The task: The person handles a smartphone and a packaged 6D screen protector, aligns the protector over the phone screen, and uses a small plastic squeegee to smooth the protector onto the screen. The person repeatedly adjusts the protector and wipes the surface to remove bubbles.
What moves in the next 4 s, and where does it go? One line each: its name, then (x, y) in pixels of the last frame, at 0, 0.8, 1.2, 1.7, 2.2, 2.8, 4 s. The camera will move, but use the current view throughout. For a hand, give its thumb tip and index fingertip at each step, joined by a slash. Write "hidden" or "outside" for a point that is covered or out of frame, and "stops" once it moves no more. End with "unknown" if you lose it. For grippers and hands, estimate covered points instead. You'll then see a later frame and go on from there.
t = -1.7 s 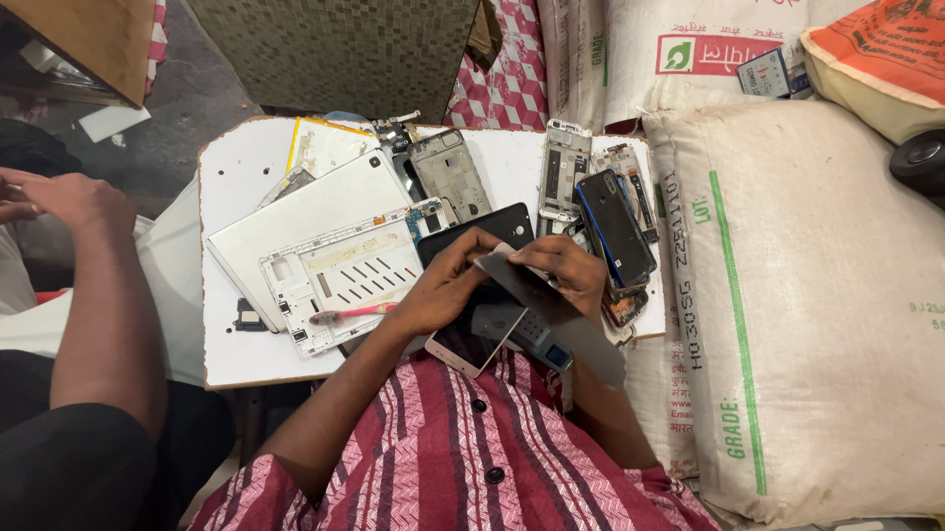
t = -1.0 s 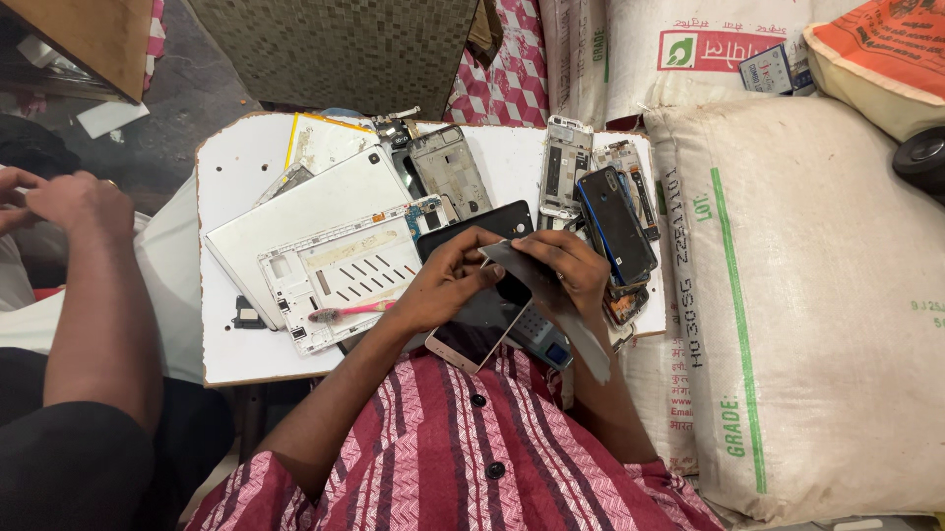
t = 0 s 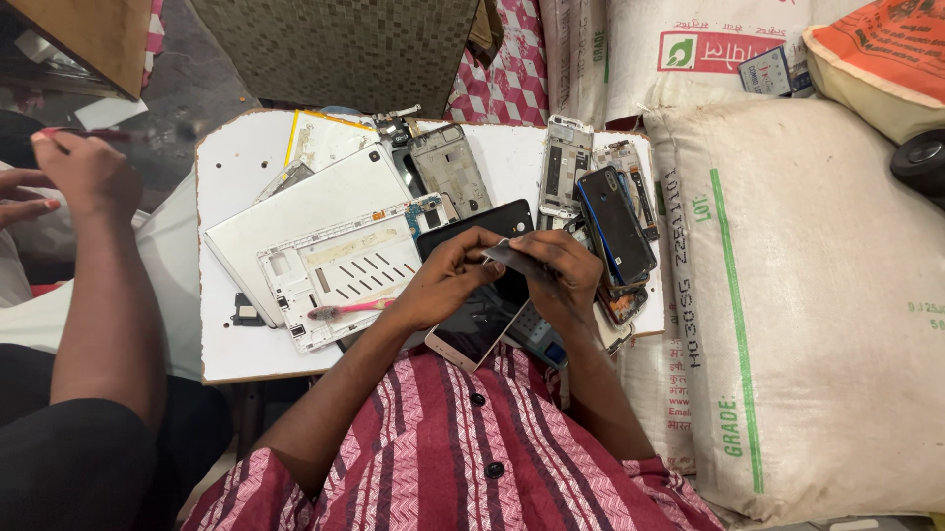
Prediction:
black 6D screen protector card: (549, 295) (570, 294) (579, 293) (578, 296) (573, 294) (595, 272) (555, 300)

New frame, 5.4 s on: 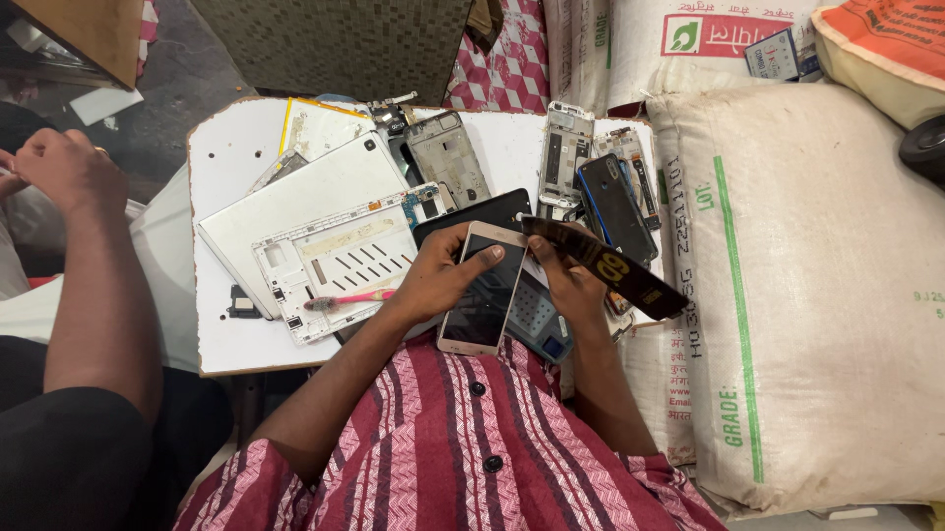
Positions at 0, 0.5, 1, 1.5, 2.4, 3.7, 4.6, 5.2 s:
gold smartphone with black screen: (483, 289) (483, 290) (480, 291) (475, 293) (473, 295) (497, 234) (493, 222) (496, 255)
black 6D screen protector card: (607, 265) (594, 278) (566, 288) (552, 301) (543, 310) (608, 178) (610, 284) (552, 303)
left hand: (498, 251)/(506, 247) (498, 252)/(505, 246) (498, 254)/(505, 248) (494, 255)/(504, 245) (495, 264)/(502, 249) (467, 249)/(451, 195) (474, 259)/(470, 205) (478, 280)/(476, 235)
right hand: (533, 241)/(537, 235) (532, 239)/(537, 231) (531, 241)/(536, 235) (514, 258)/(524, 240) (504, 282)/(516, 244) (590, 260)/(621, 208) (642, 245)/(648, 228) (554, 260)/(566, 235)

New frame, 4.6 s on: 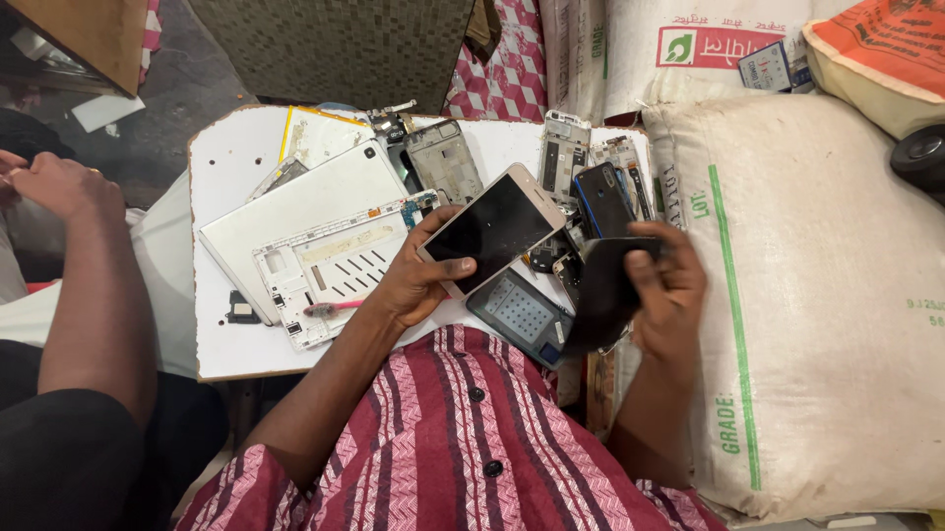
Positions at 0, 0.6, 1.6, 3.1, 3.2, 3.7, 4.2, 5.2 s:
gold smartphone with black screen: (490, 232) (494, 263) (474, 282) stops
black 6D screen protector card: (605, 292) (548, 312) (545, 320) (540, 315) (557, 318) (548, 322) stops
left hand: (472, 268)/(468, 215) (476, 287)/(474, 243) (492, 283)/(492, 250) (501, 286)/(503, 246) stops
right hand: (637, 254)/(643, 237) (551, 268)/(562, 245) (526, 286)/(534, 267) (528, 281)/(534, 267) (535, 281)/(540, 265) (526, 282)/(527, 267) stops

